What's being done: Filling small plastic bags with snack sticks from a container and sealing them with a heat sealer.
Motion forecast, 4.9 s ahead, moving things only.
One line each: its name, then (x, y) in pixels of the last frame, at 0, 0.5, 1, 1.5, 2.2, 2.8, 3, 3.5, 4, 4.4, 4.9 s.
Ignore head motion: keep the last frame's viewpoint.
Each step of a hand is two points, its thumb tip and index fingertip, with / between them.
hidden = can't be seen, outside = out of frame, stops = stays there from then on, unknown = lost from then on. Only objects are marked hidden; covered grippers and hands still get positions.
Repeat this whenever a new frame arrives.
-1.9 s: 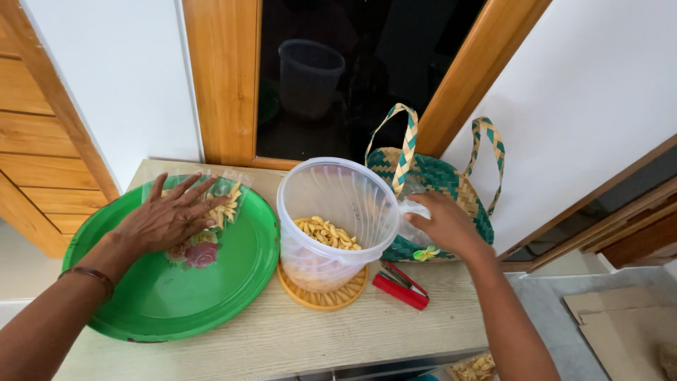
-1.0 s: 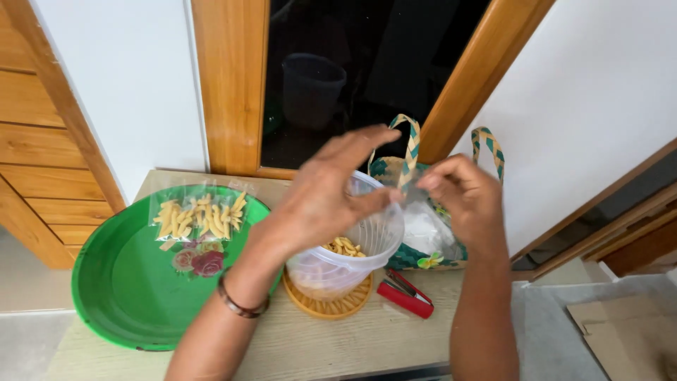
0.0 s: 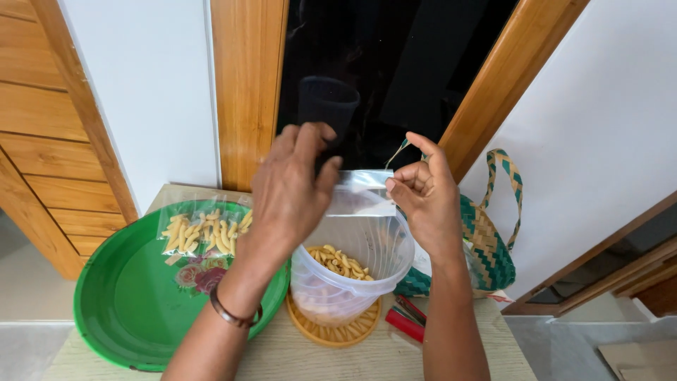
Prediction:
small clear plastic bag: (360, 194) (376, 207) (369, 208) (372, 207) (370, 206) (365, 202) (363, 203) (363, 210) (359, 197) (364, 195) (353, 190)
left hand: (338, 172)/(336, 147) (376, 190)/(371, 211) (362, 186)/(363, 207) (372, 191)/(365, 211) (367, 199)/(359, 213) (349, 195)/(344, 212) (350, 197)/(342, 213) (363, 217)/(346, 225) (351, 202)/(354, 181) (359, 225)/(377, 169) (350, 217)/(360, 176)
right hand: (391, 184)/(410, 136) (382, 188)/(381, 152) (368, 199)/(364, 191) (370, 203)/(367, 200) (370, 205)/(367, 200) (376, 201)/(367, 204) (370, 232)/(357, 207) (357, 232)/(362, 234) (362, 218)/(356, 226) (363, 215)/(352, 211) (388, 199)/(382, 174)

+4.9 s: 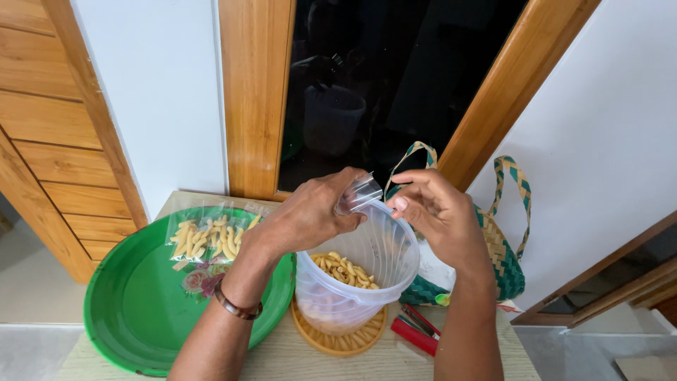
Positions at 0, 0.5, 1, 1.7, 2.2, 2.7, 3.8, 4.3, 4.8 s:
small clear plastic bag: (360, 195) (360, 205) (364, 202) (373, 207) (367, 216) (364, 214) (365, 195) (364, 206) (372, 204)
left hand: (356, 222)/(367, 181) (360, 235)/(367, 212) (362, 221)/(370, 205) (377, 223)/(396, 181) (373, 234)/(358, 219) (377, 235)/(367, 216) (364, 222)/(374, 196) (370, 228)/(376, 202) (379, 228)/(379, 187)
right hand: (395, 204)/(389, 179) (384, 210)/(373, 208) (369, 216)/(365, 208) (397, 196)/(375, 204) (388, 194)/(392, 230) (384, 203)/(394, 229) (384, 196)/(382, 203) (378, 209)/(367, 205) (385, 194)/(379, 209)

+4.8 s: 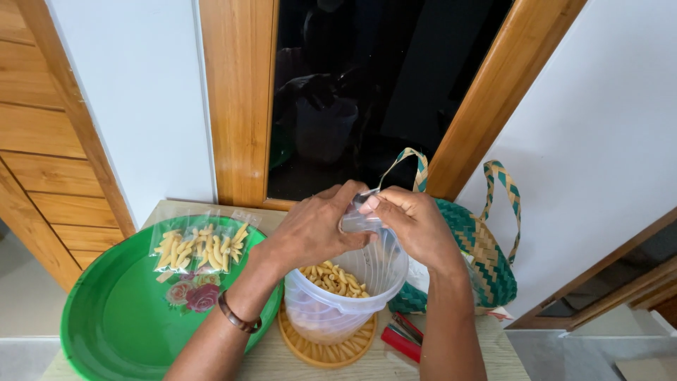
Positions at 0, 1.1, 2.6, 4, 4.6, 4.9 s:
left hand: (366, 238)/(366, 196) (358, 230)/(360, 193) (344, 224)/(360, 209) (358, 246)/(355, 220) (358, 242)/(349, 225) (355, 240)/(341, 234)
right hand: (372, 203)/(367, 219) (368, 205)/(363, 217) (368, 229)/(360, 230) (368, 222)/(362, 227) stops

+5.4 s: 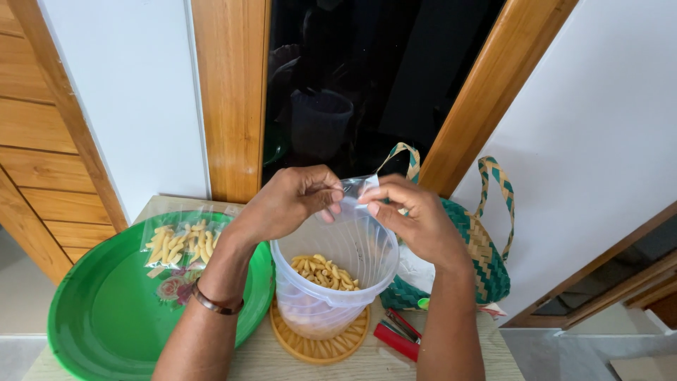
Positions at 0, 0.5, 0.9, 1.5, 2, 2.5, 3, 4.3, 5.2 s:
small clear plastic bag: (357, 194) (349, 196) (346, 213) (342, 225) (327, 223) (304, 217) (314, 214) (335, 228) (339, 229)
left hand: (334, 198)/(341, 203) (346, 207)/(368, 171) (341, 229)/(356, 204) (337, 223)/(332, 230) (319, 212)/(308, 219) (296, 190)/(286, 201) (305, 195)/(292, 203) (327, 235)/(335, 234) (330, 237)/(341, 236)
right hand: (371, 207)/(361, 202) (365, 215)/(358, 218) (360, 222)/(355, 222) (362, 222)/(356, 222) (360, 218)/(348, 197) (339, 303)/(320, 283) (349, 308)/(344, 292) (359, 237)/(347, 217) (362, 237)/(343, 220)

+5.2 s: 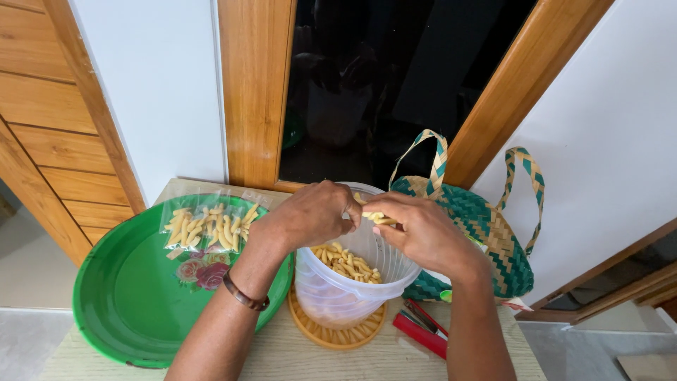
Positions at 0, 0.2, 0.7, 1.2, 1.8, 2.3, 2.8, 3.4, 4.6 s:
small clear plastic bag: (357, 218) (358, 219) (364, 222) (363, 223) (364, 223) (363, 225) (364, 226) (363, 220) (371, 184)
handful of yellow snack sticks: (376, 216) (377, 208) (383, 201) (383, 205) (389, 200) (380, 204) (378, 204) (358, 234) (367, 188)
left hand: (347, 226)/(358, 226) (348, 226)/(362, 223) (353, 230)/(368, 229) (357, 230)/(369, 227) (357, 228)/(369, 226) (357, 228)/(367, 229) (357, 227)/(369, 227) (357, 220)/(366, 221) (370, 214)/(369, 173)
right hand: (380, 228)/(361, 209) (382, 219)/(365, 197) (378, 210)/(375, 194) (374, 204)/(374, 194) (378, 203)/(370, 199) (387, 211)/(370, 198) (382, 210)/(367, 199) (381, 204)/(369, 199) (399, 184)/(394, 181)

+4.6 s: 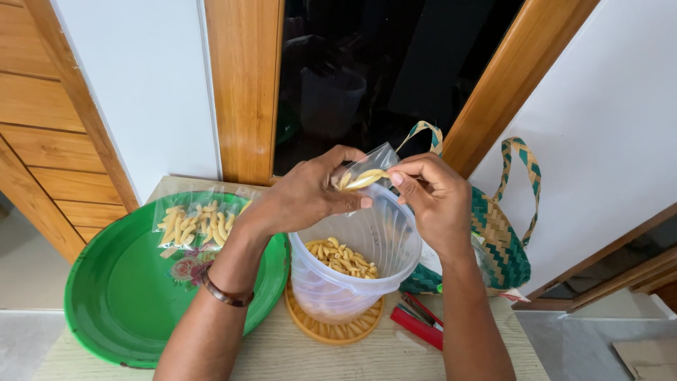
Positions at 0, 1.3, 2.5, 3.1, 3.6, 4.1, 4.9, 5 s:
small clear plastic bag: (366, 175) (372, 195) (361, 184) (307, 188) (304, 197) stops
handful of yellow snack sticks: (362, 179) (367, 201) (355, 187) (298, 197) (294, 203) stops
handful of yellow snack sticks: hidden hidden hidden hidden hidden (335, 252) (360, 156) (352, 158)
left hand: (365, 204)/(363, 164) (367, 178)/(377, 187) (358, 195)/(359, 185) (297, 205)/(302, 195) (297, 211)/(302, 194) (300, 211)/(305, 195) (296, 213)/(301, 199) (297, 214)/(301, 199)
right hand: (394, 174)/(389, 171) (392, 192)/(389, 194) (386, 182)/(380, 181) (345, 280)/(336, 265) (364, 295)/(339, 270) (344, 275)/(341, 272) (362, 170)/(350, 149) (354, 169)/(342, 147)

